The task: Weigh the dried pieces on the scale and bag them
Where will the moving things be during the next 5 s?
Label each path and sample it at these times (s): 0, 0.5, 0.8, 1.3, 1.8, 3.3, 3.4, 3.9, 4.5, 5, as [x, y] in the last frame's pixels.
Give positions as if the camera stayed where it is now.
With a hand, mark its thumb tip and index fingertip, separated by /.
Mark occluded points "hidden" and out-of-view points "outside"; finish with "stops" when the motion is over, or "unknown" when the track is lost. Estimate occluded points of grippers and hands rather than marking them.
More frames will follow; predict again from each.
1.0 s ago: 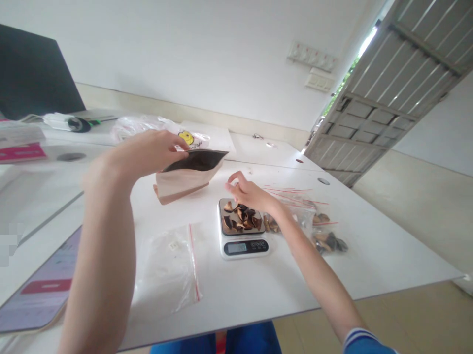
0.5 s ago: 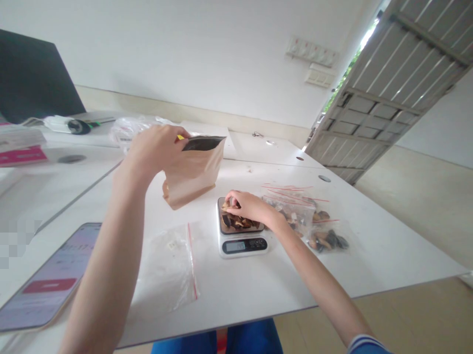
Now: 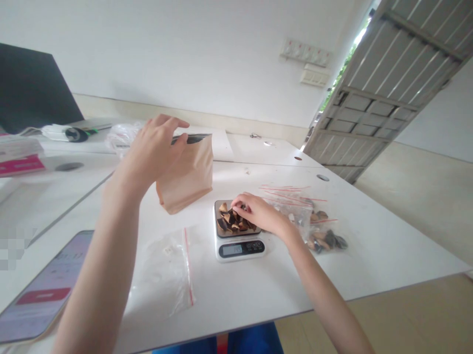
small dried slice: hidden hidden hidden hidden hidden hidden [233, 227] [231, 181] hidden hidden
right hand: [235, 208]/[233, 211] [270, 238]/[264, 241] [271, 249]/[265, 253] [241, 227]/[238, 225] [241, 214]/[239, 216] [231, 229]/[235, 228] [230, 231]/[233, 229] [236, 183]/[236, 186] [190, 143]/[188, 147] [221, 201]/[217, 205]

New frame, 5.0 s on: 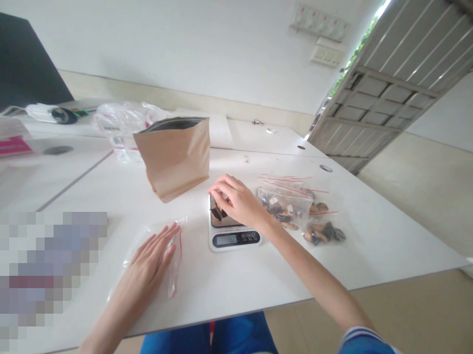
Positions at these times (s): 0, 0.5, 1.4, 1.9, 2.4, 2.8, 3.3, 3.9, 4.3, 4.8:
clear zip bag with red seal: [152, 261] [157, 255] [199, 211] [193, 202] [199, 208] [200, 207] [201, 208] [193, 204] [189, 204] [195, 205]
small handful of dried pieces: hidden hidden [241, 204] [240, 206] [236, 202] [236, 200] [229, 178] [191, 226] [190, 228] [194, 228]
handful of brown dried pieces: [221, 212] [221, 212] [221, 212] [221, 212] [221, 212] [221, 212] [221, 212] [222, 210] [219, 212] [222, 194]
left hand: [175, 250]/[180, 228] [167, 245]/[175, 225] [166, 194]/[186, 187] [170, 195]/[180, 186] [177, 200]/[186, 189] [178, 199]/[186, 189] [180, 198]/[187, 188] [166, 197]/[178, 189] [164, 197]/[175, 190] [168, 197]/[178, 191]
right hand: [215, 190]/[210, 194] [278, 202]/[272, 193] [242, 220]/[240, 215] [232, 215]/[236, 192] [237, 209]/[233, 199] [236, 209]/[233, 202] [212, 179]/[215, 174] [222, 194]/[219, 188] [206, 216]/[211, 206] [218, 190]/[219, 195]

